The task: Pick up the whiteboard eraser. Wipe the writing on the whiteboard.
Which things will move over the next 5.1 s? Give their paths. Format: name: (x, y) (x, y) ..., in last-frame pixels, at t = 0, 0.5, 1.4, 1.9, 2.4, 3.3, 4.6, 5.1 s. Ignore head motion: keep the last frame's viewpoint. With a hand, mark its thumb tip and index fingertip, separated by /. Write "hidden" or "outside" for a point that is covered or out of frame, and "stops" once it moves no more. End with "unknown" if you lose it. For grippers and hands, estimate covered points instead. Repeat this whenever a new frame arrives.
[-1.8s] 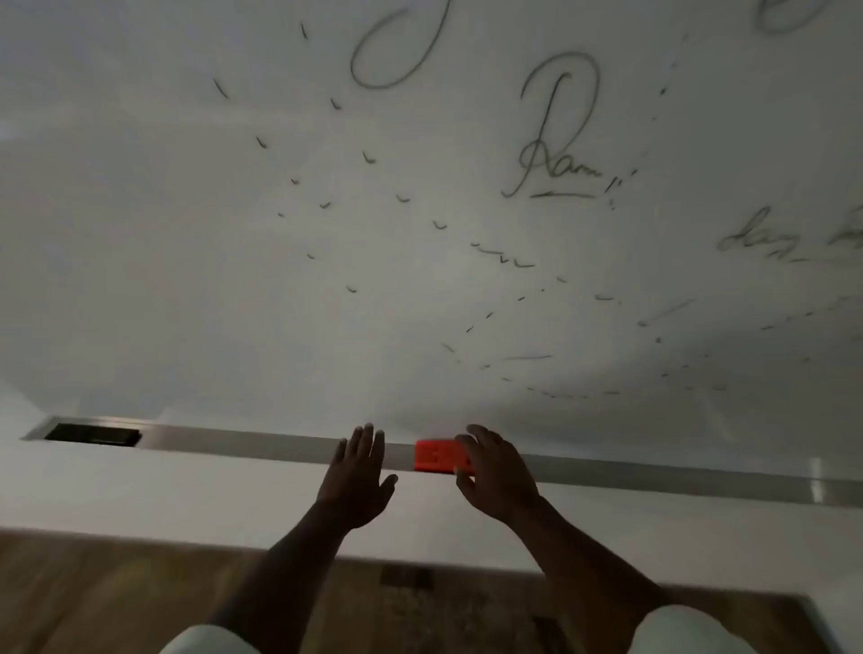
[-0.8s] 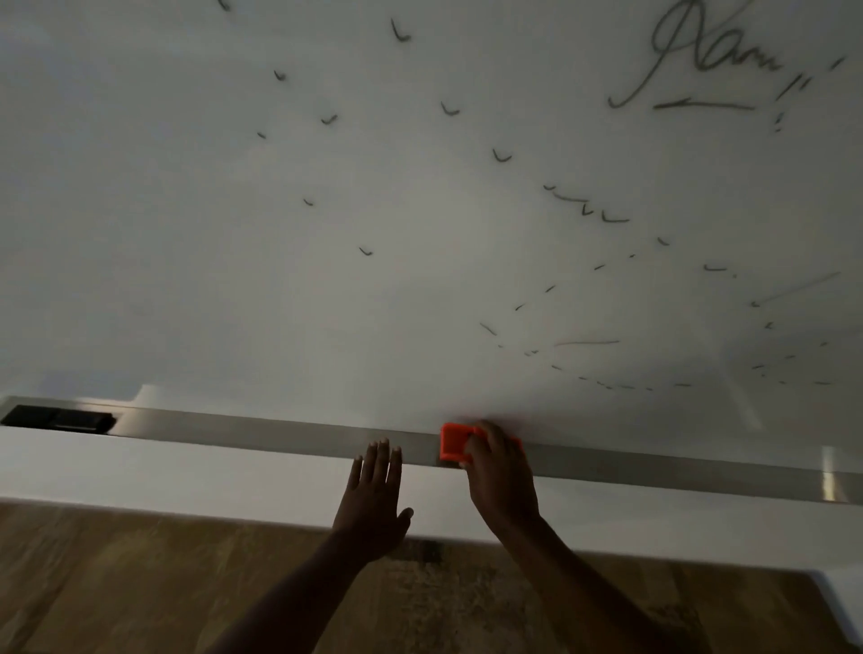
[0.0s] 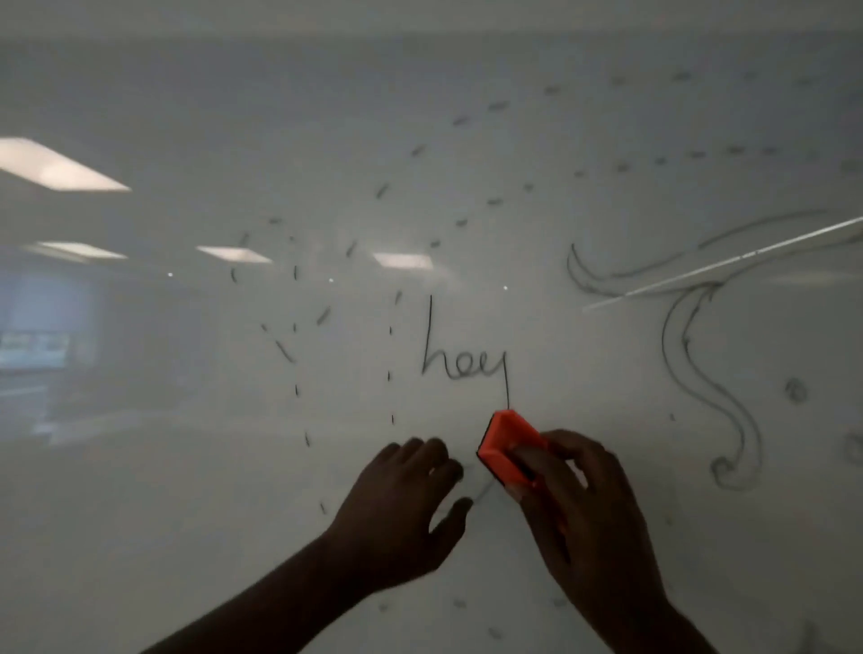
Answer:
orange-red whiteboard eraser: (515, 453) (524, 227) (502, 221) (491, 215) (501, 158) (377, 200) (280, 209) (266, 203)
left hand: (467, 506)/(456, 488) (448, 244)/(444, 206) (451, 256)/(429, 186) (449, 258)/(428, 186) (448, 242)/(428, 181) (246, 212)/(262, 185) (246, 288)/(204, 220) (245, 293)/(195, 224)
right hand: (521, 485)/(521, 445) (515, 248)/(527, 212) (504, 242)/(494, 208) (500, 222)/(496, 184) (493, 181)/(497, 142) (384, 207)/(383, 176) (284, 229)/(263, 200) (272, 217)/(257, 184)

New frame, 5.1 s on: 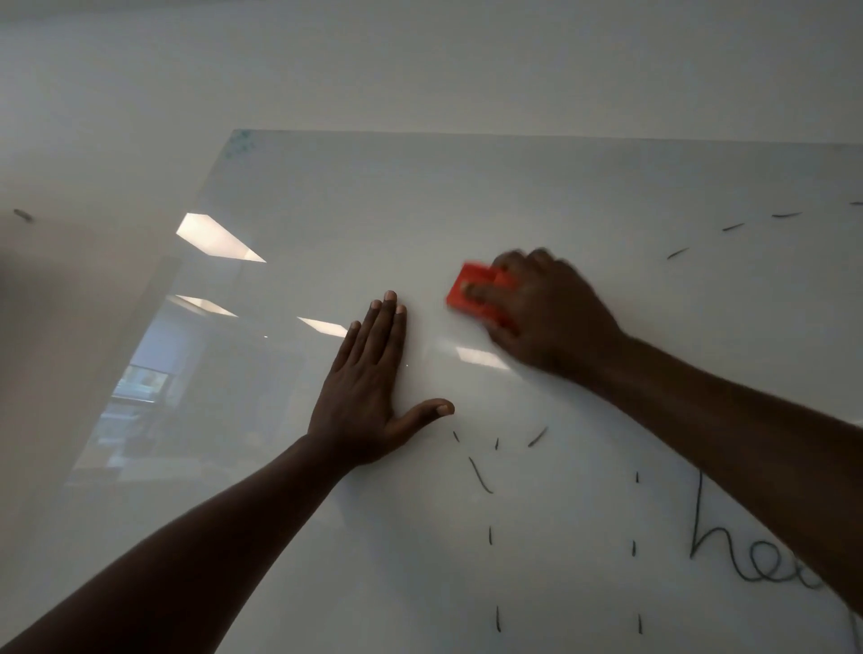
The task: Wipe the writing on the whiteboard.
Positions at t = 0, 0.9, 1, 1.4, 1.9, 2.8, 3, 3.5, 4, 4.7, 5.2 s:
orange-red whiteboard eraser: (484, 295) (526, 352) (463, 476) (630, 321) (726, 324) (740, 284) (799, 213) outside (791, 215) outside outside
left hand: (446, 397)/(399, 308) (400, 368)/(395, 311) (402, 369)/(397, 312) (403, 371)/(395, 314) (432, 371)/(418, 306) (626, 384)/(609, 309) (626, 381)/(608, 306) (632, 379)/(609, 307) (666, 365)/(598, 312) (822, 283)/(785, 240) (851, 284)/(794, 233)
right hand: (489, 312)/(477, 275) (523, 383)/(516, 341) (480, 527)/(453, 490) (601, 367)/(598, 328) (721, 350)/(728, 307) (758, 296)/(746, 246) (735, 242)/(757, 204) outside (810, 241)/(811, 187) outside outside

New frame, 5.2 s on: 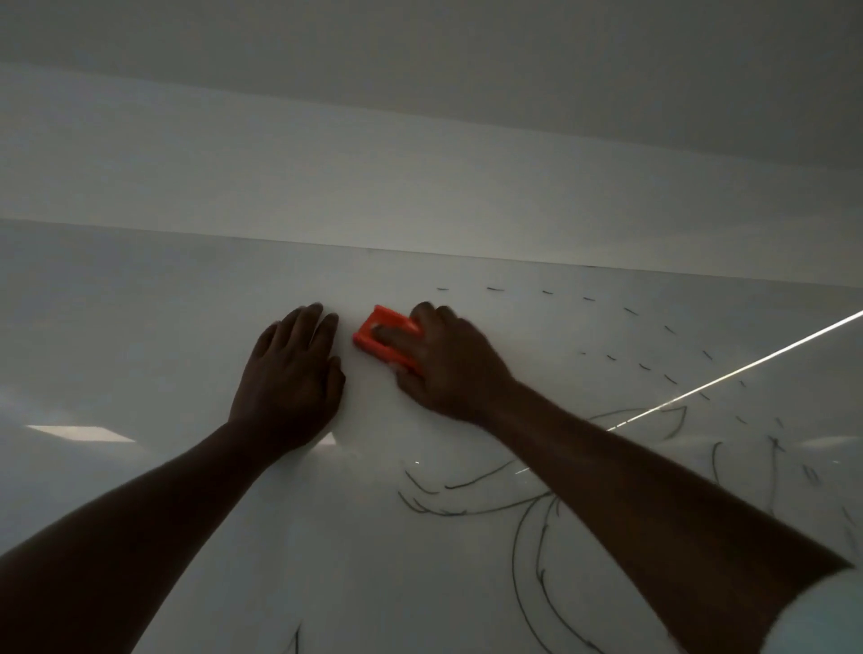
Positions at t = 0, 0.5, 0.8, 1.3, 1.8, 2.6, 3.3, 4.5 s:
orange-red whiteboard eraser: (391, 338) (377, 301) (562, 286) (552, 303) (557, 305) (620, 385) (776, 377) (491, 443)
left hand: (337, 360)/(326, 318) (354, 372)/(357, 317) (350, 372)/(352, 319) (473, 355)/(465, 306) (476, 360)/(463, 308) (540, 369)/(548, 321) (541, 370)/(549, 327) (377, 394)/(399, 347)
right hand: (412, 354)/(400, 307) (370, 334)/(371, 294) (553, 304)/(571, 279) (545, 328)/(553, 288) (540, 334)/(547, 298) (631, 411)/(636, 365) (766, 390)/(798, 369) (478, 469)/(492, 424)

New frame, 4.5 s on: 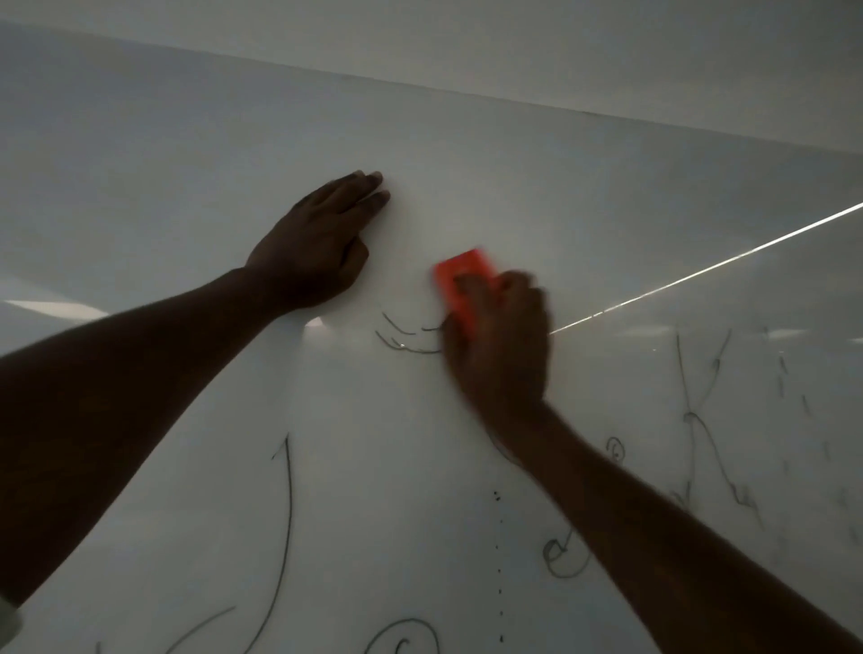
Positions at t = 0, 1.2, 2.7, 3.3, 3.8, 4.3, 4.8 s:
orange-red whiteboard eraser: (468, 290) (473, 441) (634, 439) (649, 449) (657, 350) (707, 374) (717, 443)
left hand: (353, 238)/(376, 192) (333, 259)/(357, 214) (541, 384)/(549, 350) (605, 342)/(600, 320) (607, 335)/(600, 315) (609, 331)/(602, 309) (646, 376)/(636, 347)
right hand: (454, 313)/(471, 273) (480, 475)/(467, 426) (609, 490)/(625, 448) (654, 472)/(653, 425) (648, 376)/(651, 339) (731, 389)/(736, 351) (712, 470)/(715, 433)

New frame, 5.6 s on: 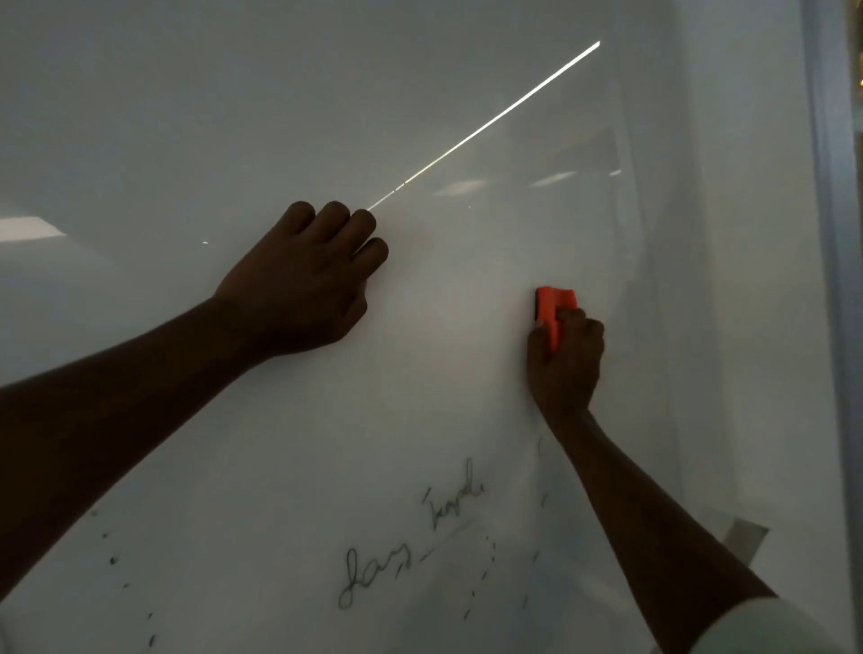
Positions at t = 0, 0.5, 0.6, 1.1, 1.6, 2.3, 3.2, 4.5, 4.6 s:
orange-red whiteboard eraser: (556, 318) (543, 380) (579, 379) (504, 469) (356, 581) (302, 562) outside outside outside
left hand: (352, 275)/(351, 245) (381, 402)/(390, 367) (384, 399)/(392, 364) (386, 397)/(392, 365) (388, 396)/(393, 363) (285, 436)/(301, 390) outside outside outside
right hand: (543, 322)/(563, 308) (538, 395)/(558, 374) (568, 388)/(589, 379) (503, 481)/(523, 458) (326, 606)/(341, 562) (260, 581)/(305, 540) outside outside outside

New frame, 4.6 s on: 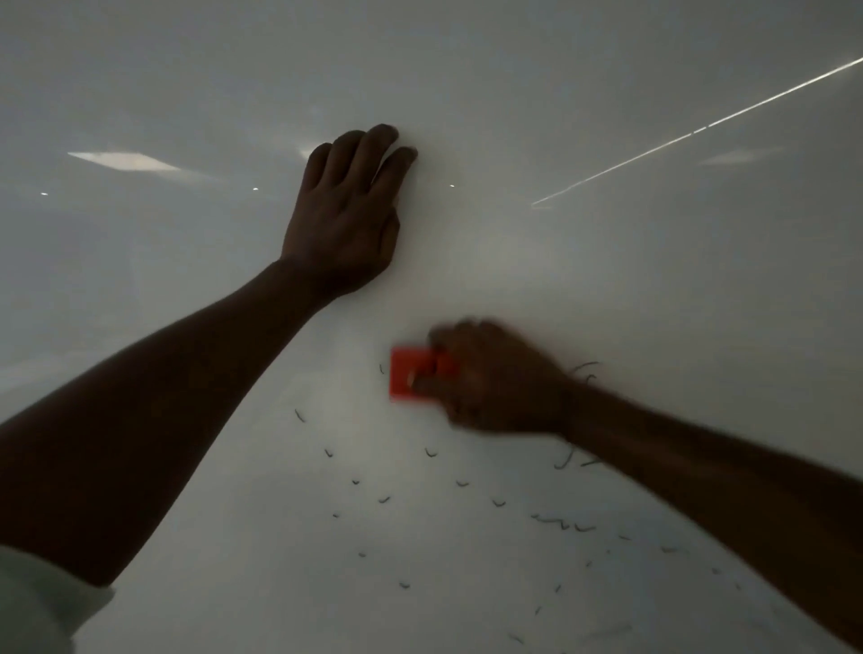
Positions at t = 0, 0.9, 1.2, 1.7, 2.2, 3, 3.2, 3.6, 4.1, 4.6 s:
orange-red whiteboard eraser: (423, 373) (405, 280) (304, 492) (341, 563) (457, 387) (520, 449) (538, 461) (602, 456) (664, 529) (760, 602)
left hand: (377, 205)/(391, 151) (278, 288)/(290, 244) (274, 289)/(290, 243) (336, 352)/(358, 305) (377, 378)/(407, 336) (440, 377)/(458, 343) (530, 354)/(555, 325) (558, 368)/(581, 341) (568, 370)/(588, 345) (573, 372)/(589, 344)
right hand: (437, 396)/(412, 361) (381, 332)/(384, 291) (325, 502)/(293, 483) (357, 579)/(332, 566) (452, 403)/(451, 367) (502, 463)/(520, 435) (522, 484)/(542, 451) (568, 460)/(603, 445) (630, 506)/(658, 514) (772, 585)/(798, 600)

